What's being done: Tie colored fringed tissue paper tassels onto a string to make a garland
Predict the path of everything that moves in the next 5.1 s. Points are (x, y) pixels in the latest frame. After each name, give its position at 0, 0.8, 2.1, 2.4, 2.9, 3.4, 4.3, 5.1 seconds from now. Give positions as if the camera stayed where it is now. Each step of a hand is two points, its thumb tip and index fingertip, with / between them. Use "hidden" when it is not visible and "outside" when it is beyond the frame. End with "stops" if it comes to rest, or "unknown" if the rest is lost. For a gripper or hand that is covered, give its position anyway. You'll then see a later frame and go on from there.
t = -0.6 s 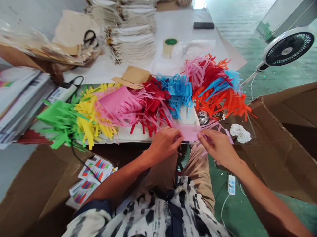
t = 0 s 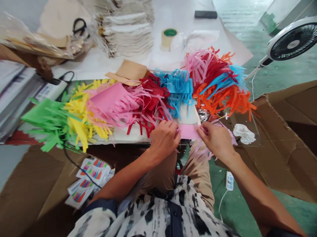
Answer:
pink fringed tissue paper sheet: (188, 132) (191, 131) (194, 130) (193, 128) (189, 133) (188, 132) (196, 135) (188, 132)
left hand: (178, 130)/(176, 132) (189, 143)/(196, 139) (191, 140)/(191, 134) (191, 137)/(189, 135) (180, 134)/(176, 135) (177, 130)/(173, 133) (184, 139)/(188, 138) (179, 129)/(174, 130)
right hand: (197, 128)/(203, 133) (203, 125)/(205, 124) (203, 137)/(198, 133) (199, 135)/(195, 132) (200, 137)/(201, 136) (198, 130)/(204, 135) (206, 143)/(201, 136) (199, 131)/(203, 134)

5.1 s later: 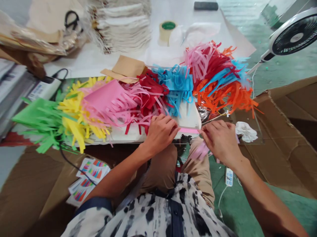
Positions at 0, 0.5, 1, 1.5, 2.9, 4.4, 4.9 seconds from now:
pink fringed tissue paper sheet: (188, 131) (190, 132) (194, 132) (191, 129) (179, 142) (128, 138) (122, 134)
left hand: (179, 128)/(174, 129) (180, 131)/(186, 131) (187, 133)/(187, 133) (185, 129)/(182, 130) (176, 149)/(180, 140) (129, 125)/(135, 125) (125, 114)/(130, 116)
right hand: (200, 130)/(204, 132) (202, 135)/(194, 132) (200, 134)/(203, 135) (198, 130)/(201, 131) (190, 142)/(181, 140) (161, 65)/(161, 63) (143, 84)/(147, 86)

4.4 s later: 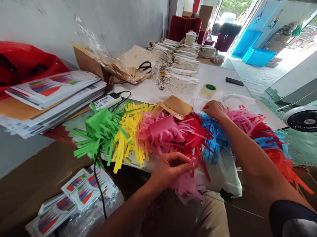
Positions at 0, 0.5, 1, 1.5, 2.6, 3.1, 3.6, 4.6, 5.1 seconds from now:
pink fringed tissue paper sheet: (187, 178) (197, 177) (262, 201) (281, 229) outside (278, 223) (269, 138) hidden hidden
left hand: (195, 166)/(191, 164) (211, 160)/(204, 159) (263, 205)/(260, 207) (276, 229)/(281, 235) outside/(289, 236) (283, 232)/(259, 233) (225, 184)/(219, 181) (144, 135)/(146, 134) (123, 123)/(124, 123)
right hand: (204, 111)/(204, 110) (219, 135)/(219, 136) (269, 202)/(269, 202) (291, 232)/outside outside (299, 227)/(291, 230) (309, 142)/(290, 132) (164, 145)/(157, 138) (152, 143)/(150, 143)

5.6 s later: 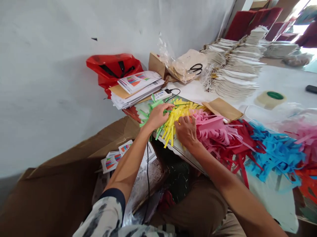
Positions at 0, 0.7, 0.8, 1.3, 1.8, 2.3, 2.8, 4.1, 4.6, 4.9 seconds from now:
yellow fringed tissue paper sheet: hidden hidden hidden hidden hidden hidden hidden (179, 110) (251, 91) (267, 132)
stack of yellow fringed tissue paper: (174, 117) (177, 122) (177, 120) (175, 114) (182, 117) (185, 116) (185, 118) (175, 115) (181, 119) (182, 118)
left hand: (166, 114)/(174, 105) (172, 119)/(181, 116) (166, 117)/(174, 118) (167, 110)/(165, 110) (177, 115)/(176, 114) (181, 116)/(177, 113) (181, 120)/(179, 118) (171, 116)/(172, 113) (174, 116)/(171, 116) (176, 116)/(174, 116)
right hand: (178, 125)/(177, 126) (181, 120)/(180, 122) (184, 121)/(184, 124) (194, 122)/(193, 112) (205, 129)/(211, 115) outside outside (184, 113)/(182, 114) (279, 101)/(264, 86) unknown

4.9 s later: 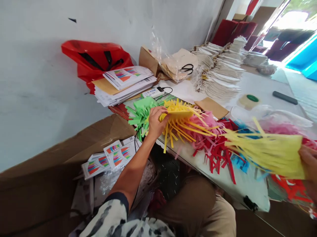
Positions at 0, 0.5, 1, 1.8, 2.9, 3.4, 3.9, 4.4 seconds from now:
yellow fringed tissue paper sheet: (256, 130) (267, 172) (267, 172) (267, 172) (290, 193) outside outside (268, 201)
stack of yellow fringed tissue paper: (177, 117) (179, 119) (176, 122) (176, 120) (173, 122) stops
left hand: (171, 115)/(168, 115) (175, 118)/(174, 117) (175, 121)/(172, 117) (165, 116)/(168, 113) (291, 173)/(273, 167) outside (295, 197)/(285, 177) (253, 208)/(262, 202)

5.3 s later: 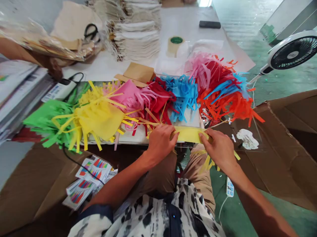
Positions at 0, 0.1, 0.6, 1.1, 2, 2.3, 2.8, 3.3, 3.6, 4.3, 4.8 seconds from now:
yellow fringed tissue paper sheet: (188, 134) (188, 134) (188, 134) (200, 137) (192, 138) (193, 141) (189, 137) (189, 137) (194, 140) (184, 137) (194, 139)
left hand: (177, 133)/(175, 135) (177, 132)/(173, 134) (176, 131)/(173, 132) (183, 143)/(193, 140) (175, 145)/(182, 140) (183, 147)/(187, 143) (177, 134)/(173, 137) (177, 132)/(174, 133) (187, 137)/(189, 136) (163, 133)/(168, 135) (187, 138)/(186, 138)
right hand: (201, 134)/(205, 140) (200, 133)/(205, 139) (200, 132)/(205, 136) (223, 133)/(222, 126) (199, 149)/(195, 142) (204, 149)/(200, 148) (202, 138)/(207, 143) (202, 136)/(207, 137) (204, 150)/(196, 144) (199, 147)/(195, 141) (198, 144)/(197, 139)

